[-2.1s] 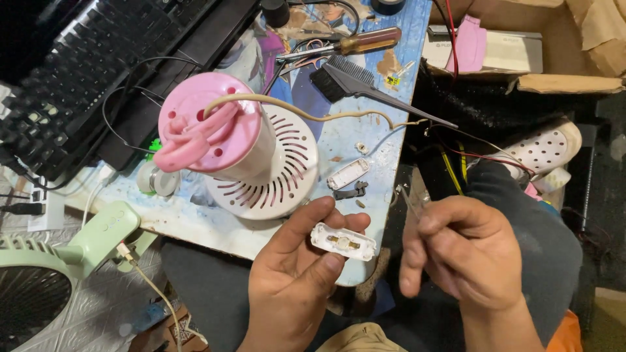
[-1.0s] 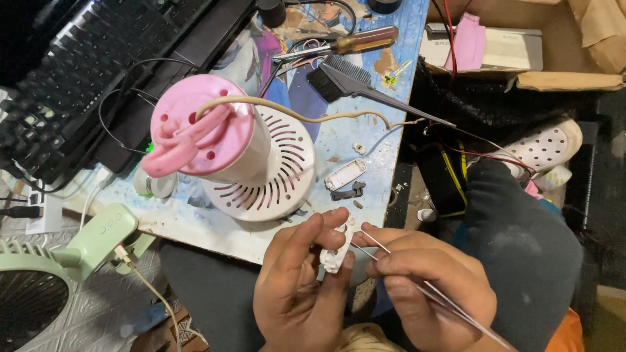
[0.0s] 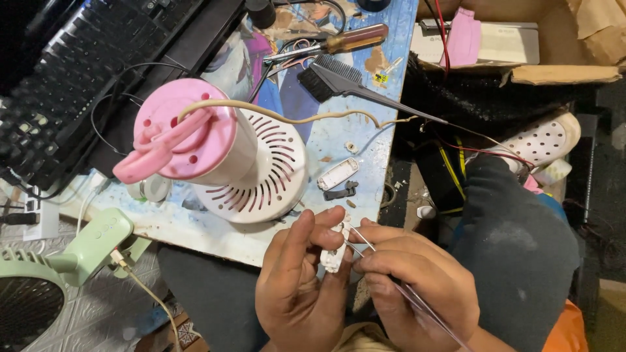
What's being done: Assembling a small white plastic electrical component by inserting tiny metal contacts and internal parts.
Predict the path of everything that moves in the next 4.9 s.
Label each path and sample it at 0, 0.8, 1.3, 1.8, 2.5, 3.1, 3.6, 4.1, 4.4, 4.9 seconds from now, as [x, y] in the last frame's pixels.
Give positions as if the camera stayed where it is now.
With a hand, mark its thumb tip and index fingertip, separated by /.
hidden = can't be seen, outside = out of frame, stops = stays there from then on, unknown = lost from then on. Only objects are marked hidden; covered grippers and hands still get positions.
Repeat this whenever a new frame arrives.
white plastic switch housing: [335, 247] [340, 243] [338, 241] [341, 240] [344, 243] [347, 247] [348, 248] [349, 246] [347, 247] [334, 243]
pink-handled metal tweezers: [409, 291] [400, 297] [407, 299] [405, 307] [424, 303] [440, 296] [431, 295] [428, 289] [450, 291] [480, 272]
left hand: [344, 255]/[304, 214] [347, 254]/[301, 214] [350, 252]/[299, 206] [347, 255]/[304, 207] [348, 257]/[308, 209] [337, 265]/[322, 211] [339, 262]/[324, 208] [340, 262]/[323, 209] [337, 262]/[320, 207] [329, 258]/[307, 206]
right hand: [378, 274]/[359, 263] [379, 284]/[362, 268] [386, 280]/[365, 275] [384, 296]/[364, 280] [398, 284]/[372, 264] [398, 286]/[401, 268] [393, 287]/[394, 269] [394, 282]/[393, 265] [429, 281]/[420, 269] [489, 262]/[443, 254]

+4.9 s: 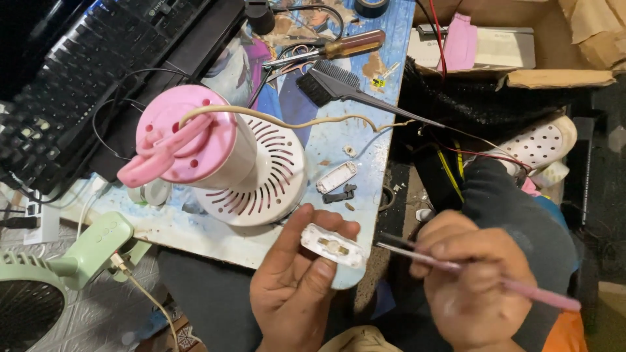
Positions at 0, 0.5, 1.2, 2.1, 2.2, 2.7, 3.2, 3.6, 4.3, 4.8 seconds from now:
white plastic switch housing: [332, 245] [302, 233] [315, 230] [327, 234] [327, 235] [332, 236] [337, 238] stops
pink-handled metal tweezers: [474, 274] [405, 212] [389, 218] [371, 269] [371, 268] [394, 243] [391, 237] [399, 238] [409, 234] [403, 239]
small brass contact plate: [349, 206] [349, 206] [355, 205] [333, 234] [333, 234] [332, 236] [336, 238] stops
left hand: [327, 261]/[305, 209] [303, 249]/[276, 208] [314, 246]/[296, 207] [326, 249]/[322, 212] [327, 249]/[323, 213] [323, 248]/[316, 214] [330, 253]/[319, 220] [334, 254]/[322, 221] [332, 245]/[335, 214] [337, 245]/[337, 221]
right hand: [483, 264]/[439, 256] [378, 203]/[373, 199] [371, 212]/[363, 209] [370, 247]/[341, 235] [355, 243]/[342, 235] [366, 236]/[360, 222] [351, 252]/[356, 224] [355, 248]/[359, 226] [360, 245]/[363, 223] [349, 245]/[355, 235]

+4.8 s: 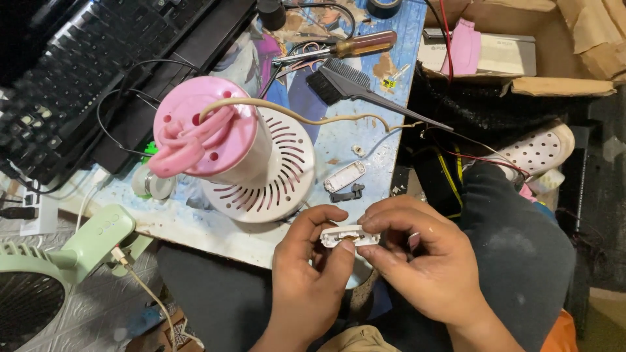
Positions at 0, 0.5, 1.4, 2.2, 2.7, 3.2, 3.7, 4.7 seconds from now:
white plastic switch housing: [350, 236] [344, 241] [359, 285] [349, 235] [348, 229] [350, 226] [354, 219] [360, 226]
pink-handled metal tweezers: [414, 240] [408, 254] [415, 291] [392, 222] [392, 220] [396, 220] [395, 222] [401, 224]
left hand: [346, 244]/[345, 220] [338, 245]/[334, 232] [345, 292]/[341, 283] [343, 241]/[343, 214] [346, 232]/[352, 205] [344, 234]/[356, 208] [346, 231]/[366, 210] [359, 241]/[356, 175]
right hand: [359, 244]/[365, 235] [356, 253]/[359, 239] [365, 295]/[353, 272] [378, 237]/[354, 223] [375, 229]/[350, 223] [378, 226]/[345, 208] [380, 224]/[351, 195] [383, 227]/[364, 213]

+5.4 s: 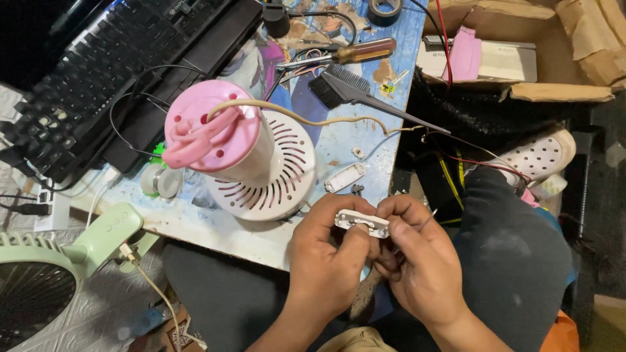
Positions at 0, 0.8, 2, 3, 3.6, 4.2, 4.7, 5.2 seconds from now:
white plastic switch housing: [362, 223] [365, 229] [367, 259] [367, 255] [372, 252] [383, 253] [380, 251] [373, 245]
pink-handled metal tweezers: [415, 226] [435, 232] [433, 278] [442, 267] [443, 258] [454, 248] [453, 248] [445, 261]
small brass contact plate: hidden [368, 229] [370, 260] [375, 255] [378, 254] [382, 253] [380, 250] [372, 244]
left hand: [359, 230]/[369, 215] [364, 247]/[362, 217] [356, 258]/[360, 256] [376, 262]/[361, 261] [360, 259]/[369, 261] [376, 259]/[376, 241] [386, 265]/[375, 223] [376, 256]/[366, 226]
right hand: [397, 221]/[379, 217] [395, 219]/[388, 218] [402, 269]/[391, 251] [407, 257]/[394, 242] [403, 248]/[396, 236] [413, 241]/[401, 230] [410, 238]/[399, 228] [406, 249]/[404, 223]

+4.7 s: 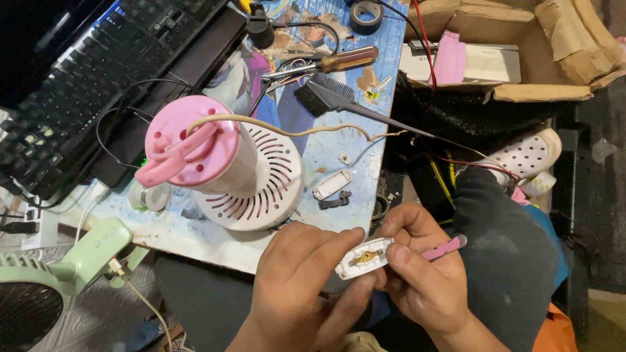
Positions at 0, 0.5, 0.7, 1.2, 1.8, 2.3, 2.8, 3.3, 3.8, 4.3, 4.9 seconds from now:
white plastic switch housing: [365, 258] [358, 252] [358, 251] [358, 243] [359, 241] [350, 243] [344, 240] [344, 234] [343, 233] [348, 231] [351, 233]
pink-handled metal tweezers: [436, 252] [429, 266] [424, 271] [419, 271] [413, 280] [402, 278] [402, 294] [404, 286] [406, 280] [412, 261] [422, 265]
small brass contact plate: [365, 257] [357, 252] [357, 251] [356, 244] hidden hidden hidden hidden hidden hidden [351, 233]
left hand: [369, 273]/[358, 232] [360, 264]/[349, 234] [361, 264]/[350, 233] [355, 255]/[365, 223] [354, 247]/[368, 226] [348, 249]/[361, 235] [341, 244]/[352, 235] [337, 242]/[350, 227] [338, 242]/[349, 225] [344, 237]/[358, 224] [329, 250]/[362, 215]
right hand: [395, 245]/[385, 235] [391, 255]/[389, 229] [381, 256]/[389, 235] [374, 253]/[384, 226] [373, 255]/[382, 228] [366, 258]/[379, 230] [365, 253]/[373, 248] [363, 247]/[364, 237] [360, 248]/[360, 237] [364, 243]/[372, 212] [368, 243]/[374, 230]

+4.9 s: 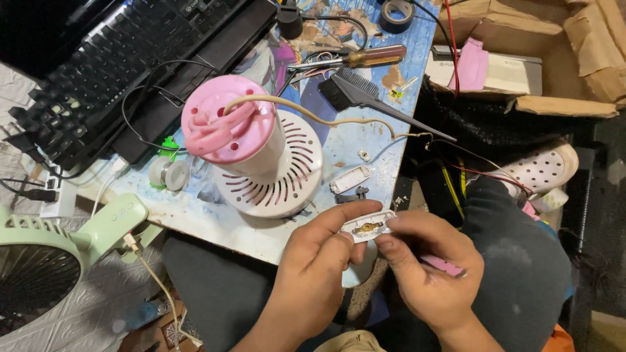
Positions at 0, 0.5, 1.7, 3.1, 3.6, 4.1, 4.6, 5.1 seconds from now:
white plastic switch housing: [368, 227] [365, 224] [358, 225] [361, 233] [337, 225] [294, 220] [311, 224] [320, 226]
pink-handled metal tweezers: [438, 264] [394, 275] [381, 268] [415, 276] [433, 237] [318, 229] [356, 230] [356, 230]
small brass contact plate: [368, 227] hidden hidden [356, 235] [336, 226] [293, 221] [311, 224] [320, 226]
left hand: [345, 241]/[380, 210] [344, 238]/[374, 211] [342, 237]/[368, 212] [337, 244]/[373, 215] [313, 239]/[344, 205] [274, 233]/[302, 200] [292, 237]/[320, 204] [299, 237]/[329, 206]
right hand: [385, 238]/[391, 225] [392, 253]/[363, 231] [383, 246]/[356, 230] [377, 243]/[367, 233] [390, 229]/[404, 200] [332, 232]/[330, 227] [359, 159]/[368, 143] [373, 155]/[371, 154]

